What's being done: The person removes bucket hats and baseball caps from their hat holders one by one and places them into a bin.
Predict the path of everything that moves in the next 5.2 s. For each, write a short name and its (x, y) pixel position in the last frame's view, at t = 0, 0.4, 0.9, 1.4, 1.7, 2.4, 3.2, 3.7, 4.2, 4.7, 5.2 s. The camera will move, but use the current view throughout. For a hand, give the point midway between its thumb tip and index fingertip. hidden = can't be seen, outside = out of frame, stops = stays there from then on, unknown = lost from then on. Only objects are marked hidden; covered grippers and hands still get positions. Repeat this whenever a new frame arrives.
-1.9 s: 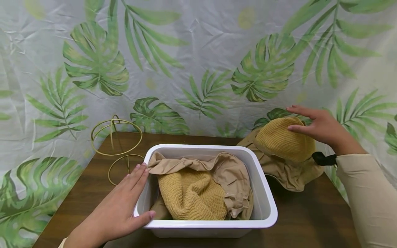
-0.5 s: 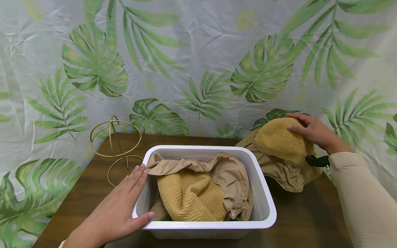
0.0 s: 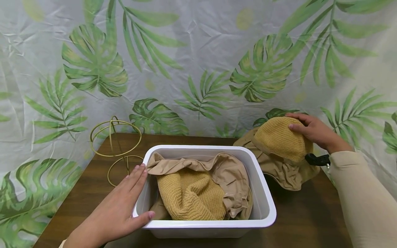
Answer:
yellow knit bucket hat with khaki brim: (280, 149) (279, 148) (278, 147) (279, 146) (280, 145) (284, 139) (286, 127) (275, 128) (258, 132) (243, 138) (231, 139)
right hand: (290, 120) (290, 120) (291, 119) (294, 117) (296, 116) (303, 107) (310, 93) (295, 93) (274, 102) (252, 113) (237, 125)

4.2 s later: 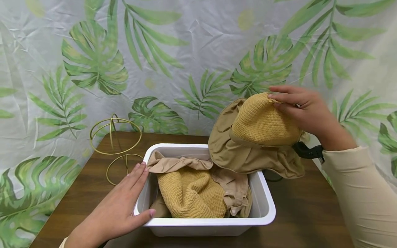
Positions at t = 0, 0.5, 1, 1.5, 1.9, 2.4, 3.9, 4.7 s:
yellow knit bucket hat with khaki brim: (258, 132) (244, 137) (233, 139) (220, 140) (210, 147) (201, 158) (201, 160) (196, 162)
right hand: (274, 103) (253, 113) (238, 125) (222, 144) (211, 157) (202, 165) (189, 177) (186, 185)

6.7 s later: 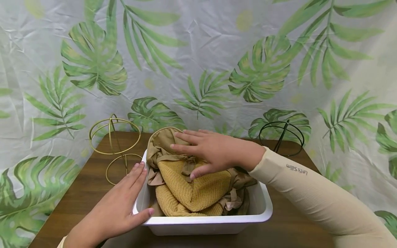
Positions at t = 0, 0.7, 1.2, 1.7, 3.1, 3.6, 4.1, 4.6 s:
yellow knit bucket hat with khaki brim: (195, 174) (196, 175) (195, 177) (195, 178) (203, 177) stops
left hand: (154, 188) (154, 188) (154, 188) (154, 188) (155, 188) (156, 188) (188, 166) (212, 180)
right hand: (183, 162) (169, 153) (188, 190) (186, 195) (257, 183) (258, 190) stops

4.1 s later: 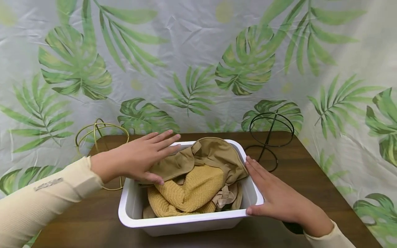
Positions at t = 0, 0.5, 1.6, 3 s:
yellow knit bucket hat with khaki brim: (194, 174) (196, 176) (194, 187) (192, 179)
left hand: (176, 165) (202, 177) (204, 193) (160, 155)

